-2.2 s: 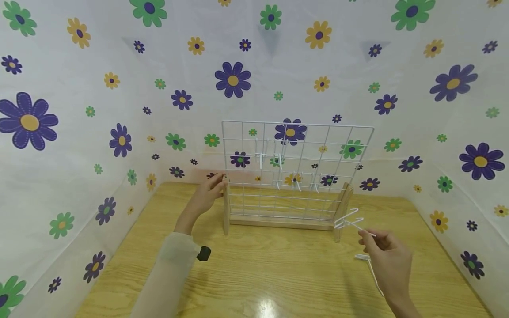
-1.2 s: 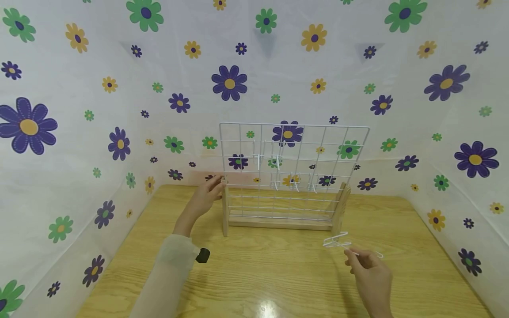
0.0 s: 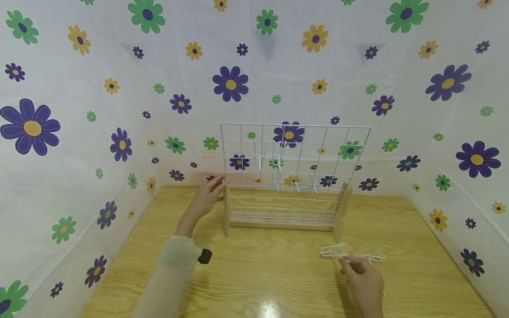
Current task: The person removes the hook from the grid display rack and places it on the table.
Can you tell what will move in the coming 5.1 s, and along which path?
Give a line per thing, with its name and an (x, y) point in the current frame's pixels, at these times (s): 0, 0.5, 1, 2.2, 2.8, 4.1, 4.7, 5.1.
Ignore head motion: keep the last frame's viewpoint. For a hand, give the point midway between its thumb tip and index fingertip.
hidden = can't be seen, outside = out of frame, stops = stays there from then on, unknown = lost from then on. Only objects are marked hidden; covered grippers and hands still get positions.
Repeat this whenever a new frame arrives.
right hand: (340, 255) (339, 258) (340, 265) (340, 281) (340, 280) (341, 251) (329, 211) (316, 191)

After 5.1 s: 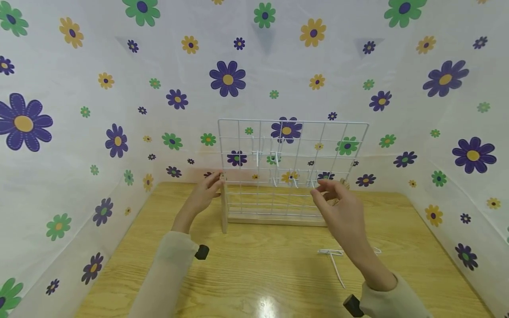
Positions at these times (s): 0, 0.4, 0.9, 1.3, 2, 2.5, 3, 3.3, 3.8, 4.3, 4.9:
white wire hook: (276, 155) (276, 155) (276, 155) (276, 155) (276, 155) (279, 151) (283, 150) (288, 151) (302, 163) (310, 177) (315, 193)
right hand: (313, 188) (298, 176) (282, 170) (278, 166) (280, 163) (287, 158) (292, 156) (300, 158) (316, 172) (326, 187) (330, 203)

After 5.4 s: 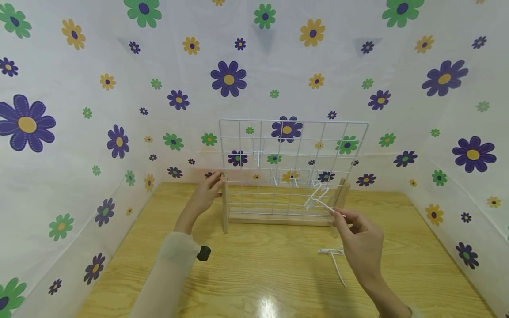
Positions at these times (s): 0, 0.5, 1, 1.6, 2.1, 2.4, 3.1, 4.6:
white wire hook: (319, 201) (319, 214) (317, 224) (307, 237) (305, 243) (303, 246) (301, 250) (300, 255)
right hand: (333, 212) (332, 223) (329, 234) (317, 244) (313, 249) (310, 251) (307, 253) (303, 267)

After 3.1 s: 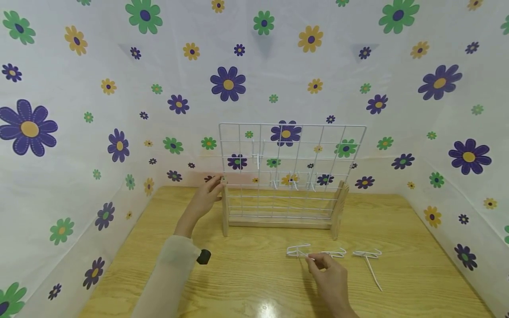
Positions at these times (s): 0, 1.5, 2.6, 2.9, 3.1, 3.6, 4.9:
right hand: (307, 255) (303, 270) (302, 280) (301, 280) (301, 281) (301, 280) (297, 234)

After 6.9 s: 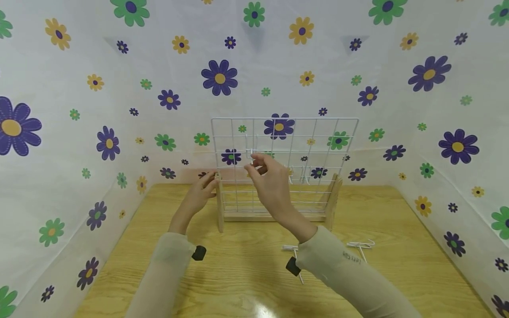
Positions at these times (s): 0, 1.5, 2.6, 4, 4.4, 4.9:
white wire hook: (251, 153) (260, 147) (279, 182) (275, 226) (271, 234) (267, 239)
right hand: (249, 162) (266, 154) (289, 189) (282, 231) (278, 239) (273, 245)

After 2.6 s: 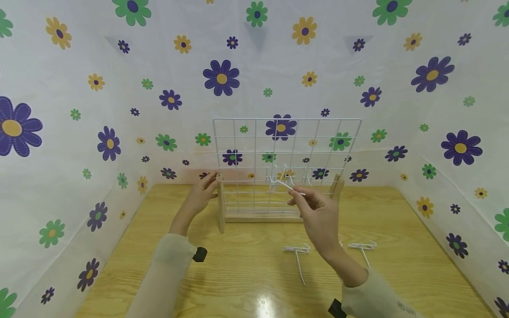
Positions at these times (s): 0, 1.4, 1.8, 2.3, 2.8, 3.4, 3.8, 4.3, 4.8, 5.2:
white wire hook: (281, 183) (276, 227) (273, 236) (269, 241) (265, 248) (265, 251) (262, 252) (261, 254) stops
right hand: (292, 190) (285, 233) (280, 240) (275, 246) (269, 251) (266, 256) (263, 257) (261, 263) (260, 267) (261, 269)

